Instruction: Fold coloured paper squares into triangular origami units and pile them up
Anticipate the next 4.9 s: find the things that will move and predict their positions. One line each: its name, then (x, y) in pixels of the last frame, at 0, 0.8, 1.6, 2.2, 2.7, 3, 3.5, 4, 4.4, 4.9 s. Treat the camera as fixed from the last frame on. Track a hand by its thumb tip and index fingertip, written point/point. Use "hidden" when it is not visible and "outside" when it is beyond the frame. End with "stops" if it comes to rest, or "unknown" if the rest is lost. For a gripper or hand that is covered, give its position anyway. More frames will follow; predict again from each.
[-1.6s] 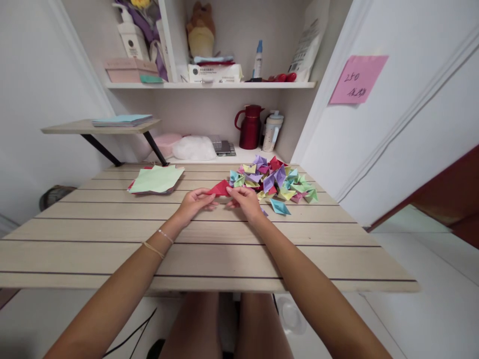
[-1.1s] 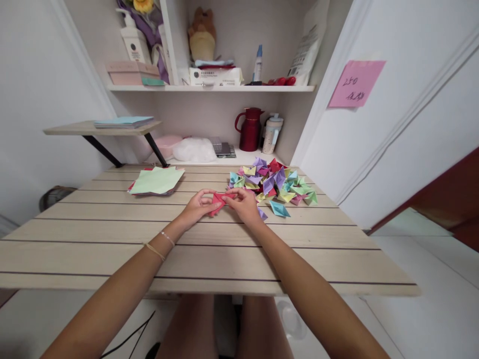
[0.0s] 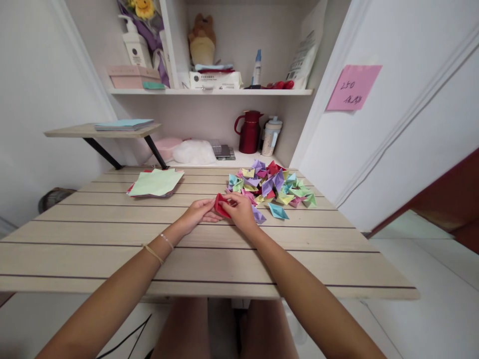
red origami paper: (221, 205) (210, 212) (218, 211) (219, 195) (217, 198) (216, 204) (216, 199) (221, 196) (218, 195) (216, 207)
left hand: (216, 203)/(220, 206) (213, 203)/(212, 200) (216, 205)/(215, 204) (218, 206)/(217, 206) (215, 201)/(219, 195) (213, 201)/(214, 194) (216, 205)/(216, 199) stops
right hand: (223, 204)/(219, 200) (212, 217)/(210, 212) (219, 203)/(219, 200) (225, 195)/(224, 199) (223, 200)/(222, 200) (220, 208)/(219, 201) (221, 201)/(220, 200) (226, 196)/(225, 195) (220, 202)/(220, 200) (221, 202)/(221, 201)

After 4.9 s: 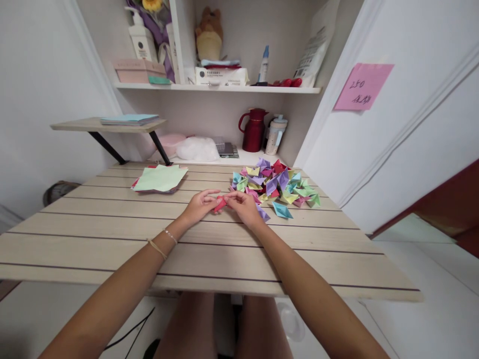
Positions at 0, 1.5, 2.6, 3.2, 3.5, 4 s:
red origami paper: (220, 204) (221, 203) (220, 205) (224, 195) (220, 201) (218, 196)
right hand: (225, 199)/(225, 198) (224, 202)/(222, 202) (225, 206)/(223, 206) (230, 197)/(228, 198) (226, 202)/(224, 203) (218, 205)/(220, 208)

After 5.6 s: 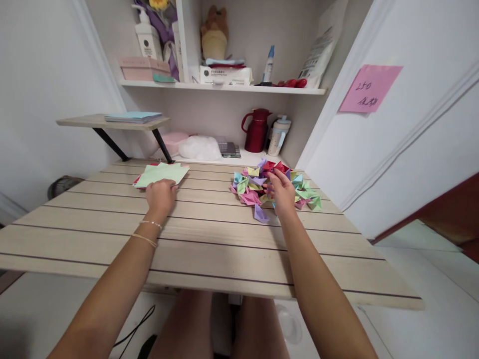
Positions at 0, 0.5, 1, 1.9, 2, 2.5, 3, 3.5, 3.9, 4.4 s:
light green paper square: (164, 175) (199, 169) (225, 185) (220, 182) (218, 184) (218, 185) (223, 184) (217, 189) (219, 191) (221, 191)
left hand: (178, 187)/(176, 186) (194, 183)/(194, 182) (210, 193)/(209, 188) (205, 184)/(195, 182) (207, 186)/(202, 183) (220, 203)/(215, 195) (215, 194)/(216, 199) (211, 192)/(209, 185) (222, 208)/(218, 202) (217, 200)/(212, 185)
right hand: (271, 176)/(274, 170) (250, 185)/(263, 166) (237, 203)/(233, 191) (231, 200)/(228, 186) (225, 209)/(223, 187) (230, 196)/(232, 192) (226, 200)/(227, 203) (223, 208)/(220, 193) (229, 197)/(231, 194) (232, 194)/(229, 189)

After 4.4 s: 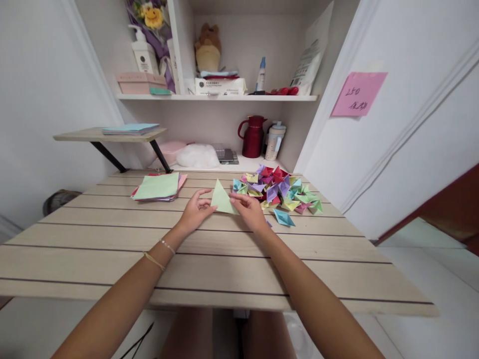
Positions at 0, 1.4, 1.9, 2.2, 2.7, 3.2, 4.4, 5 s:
light green paper square: (221, 199) (222, 208) stops
left hand: (217, 209)/(212, 193) (216, 206)/(216, 206) stops
right hand: (232, 201)/(229, 197) (225, 207)/(224, 208) stops

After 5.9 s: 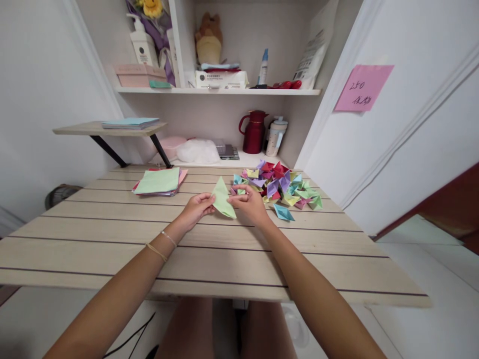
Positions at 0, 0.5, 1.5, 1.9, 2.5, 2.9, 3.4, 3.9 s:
light green paper square: (223, 199) (223, 202) (222, 207) (224, 205) (226, 208) (229, 214) (224, 214) (229, 207)
left hand: (216, 199)/(217, 199) (212, 196)/(215, 197) (215, 198)/(218, 198) (215, 198)/(218, 201) (217, 200)/(225, 207) (223, 218)/(227, 202) (224, 219)/(226, 197) (220, 207)/(221, 200)
right hand: (229, 201)/(233, 189) (227, 203)/(235, 196) (228, 209)/(225, 200) (227, 204)/(232, 184) (231, 205)/(228, 198) (229, 207)/(230, 199) (231, 212)/(221, 203) (230, 206)/(223, 196)

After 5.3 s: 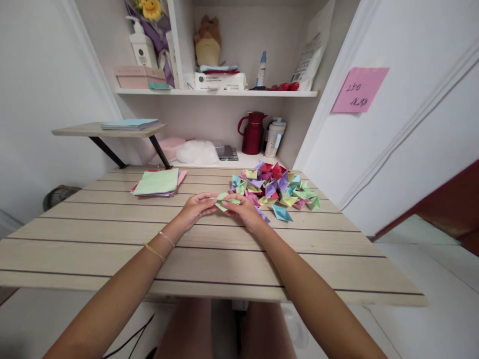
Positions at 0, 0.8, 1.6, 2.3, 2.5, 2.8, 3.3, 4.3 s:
left hand: (216, 203)/(217, 197) (217, 202)/(217, 199) (217, 203)/(216, 194) (217, 200)/(217, 212) (221, 207)/(223, 212) (220, 206)/(225, 207) (221, 214)/(226, 206) (213, 210)/(220, 198)
right hand: (224, 204)/(226, 201) (229, 195)/(227, 206) (221, 210)/(222, 194) (226, 199)/(227, 203) (225, 200)/(228, 206) (225, 200)/(225, 202) (224, 206)/(224, 199) (227, 208)/(224, 197)

